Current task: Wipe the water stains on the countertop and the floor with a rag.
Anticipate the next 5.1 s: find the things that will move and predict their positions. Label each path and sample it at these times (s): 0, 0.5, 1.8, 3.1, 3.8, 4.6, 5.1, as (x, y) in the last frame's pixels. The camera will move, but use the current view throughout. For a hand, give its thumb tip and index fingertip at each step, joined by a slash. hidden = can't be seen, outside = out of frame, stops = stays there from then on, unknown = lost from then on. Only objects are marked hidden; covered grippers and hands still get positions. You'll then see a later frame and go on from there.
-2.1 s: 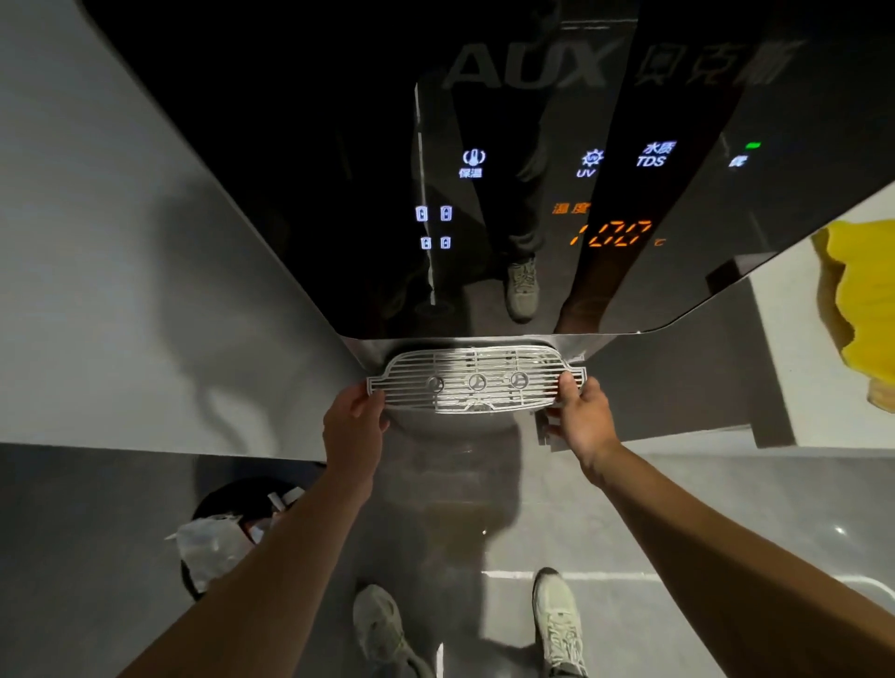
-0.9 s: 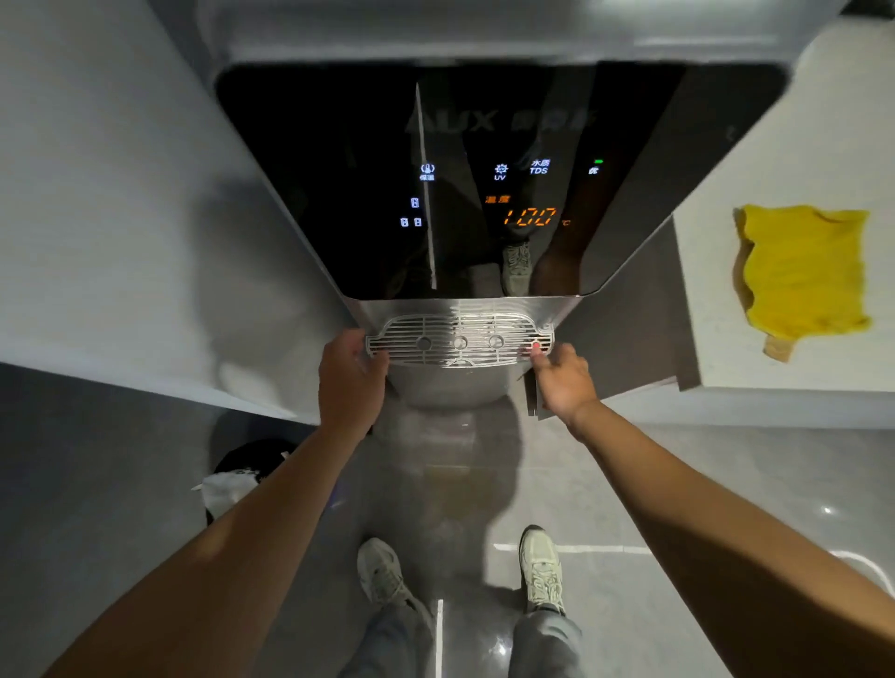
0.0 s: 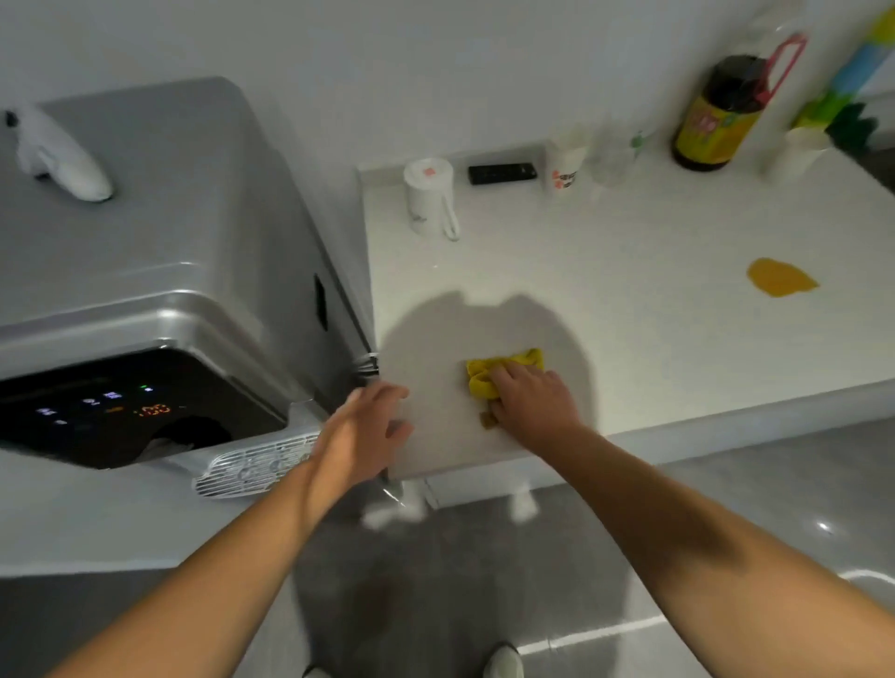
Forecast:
yellow rag: (502, 375) (687, 343) (806, 283) (750, 246) (762, 317) (706, 223) (790, 340)
left hand: (403, 423)/(403, 392) (601, 335)/(596, 312) (711, 265)/(704, 238) (654, 278)/(640, 240) stops
right hand: (495, 402)/(497, 383) (705, 312)/(720, 328) (798, 278)/(804, 250) (735, 250)/(737, 222) (764, 333)/(755, 297) (717, 230)/(699, 208) (776, 346)/(781, 311)

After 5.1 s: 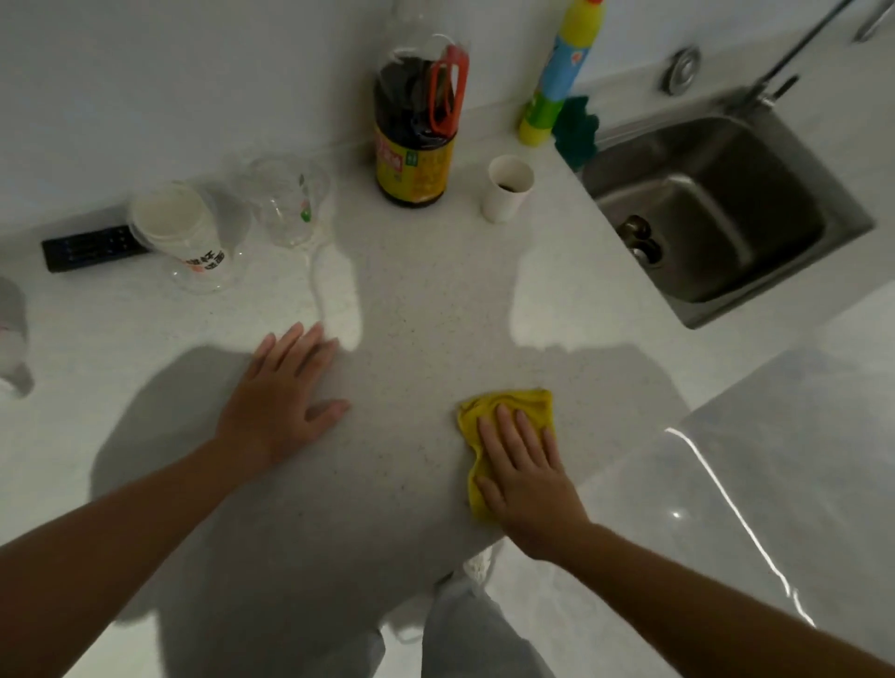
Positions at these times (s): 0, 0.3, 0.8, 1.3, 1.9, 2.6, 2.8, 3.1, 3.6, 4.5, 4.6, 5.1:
yellow rag: (505, 443) (530, 392) (448, 279) (446, 448) (309, 318) (314, 548) (290, 625) outside outside outside outside outside
left hand: (344, 400)/(329, 343) (342, 400)/(328, 342) (344, 396)/(328, 337) (304, 412)/(288, 362) (187, 464)/(166, 400) (121, 638)/(124, 578) outside outside outside outside stops
right hand: (479, 477)/(488, 420) (490, 409)/(524, 371) (441, 310)/(430, 270) (433, 493)/(426, 431) (293, 354)/(291, 306) (309, 579)/(326, 549) (296, 614)/(310, 598) outside outside outside outside outside/(224, 660)

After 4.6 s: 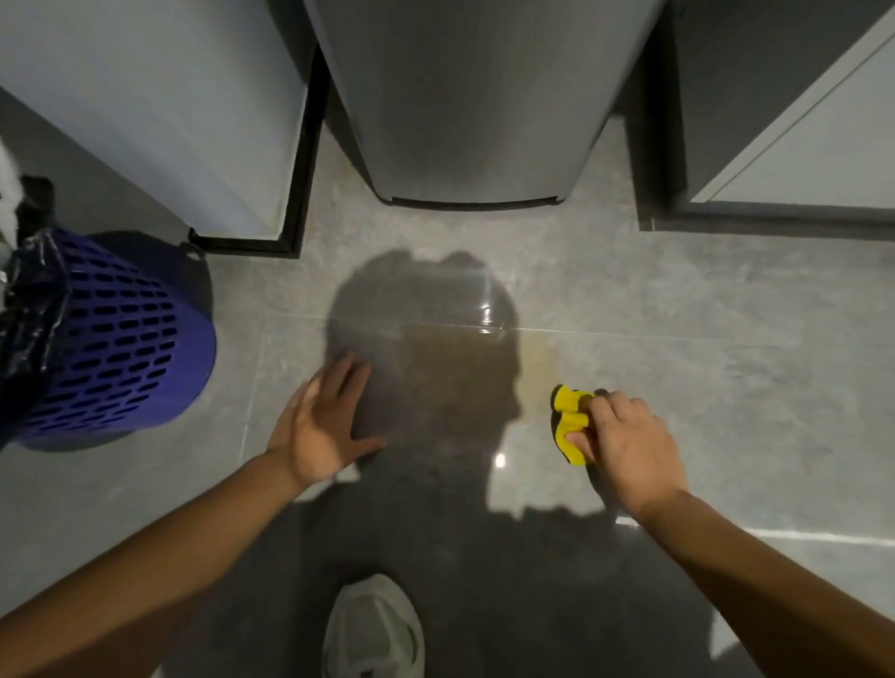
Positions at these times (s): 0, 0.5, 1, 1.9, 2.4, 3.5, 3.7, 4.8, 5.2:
yellow rag: (572, 424) (580, 361) (541, 401) (478, 299) (524, 450) (473, 404) (533, 468) (462, 438) (601, 402)
left hand: (388, 437)/(360, 360) (387, 438)/(360, 356) (366, 453)/(348, 358) (366, 455)/(353, 357) (358, 464)/(350, 357) (336, 478)/(315, 375) (337, 480)/(311, 382) (336, 465)/(326, 364) (349, 456)/(319, 347)
right hand: (575, 442)/(597, 424) (537, 400)/(574, 326) (546, 470)/(539, 380) (480, 359)/(463, 281) (514, 515)/(524, 435) (529, 458)/(450, 400) (528, 550)/(527, 448) (481, 507)/(456, 428) (542, 396)/(608, 373)

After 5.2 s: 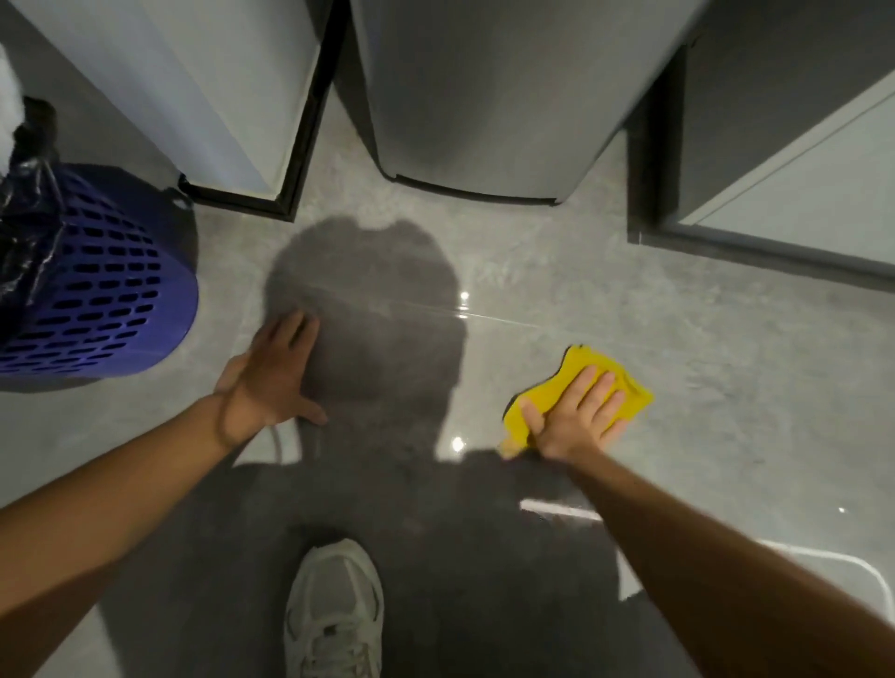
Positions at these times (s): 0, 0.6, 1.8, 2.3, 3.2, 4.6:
yellow rag: (575, 400) (374, 338) (350, 283) (442, 447) hidden hidden
left hand: (329, 426)/(309, 316) (294, 419)/(277, 314) (290, 458)/(253, 369) (275, 461)/(275, 388) unknown
right hand: (523, 388)/(583, 373) (398, 399)/(357, 331) (334, 334)/(335, 270) (456, 504)/(432, 448) unknown

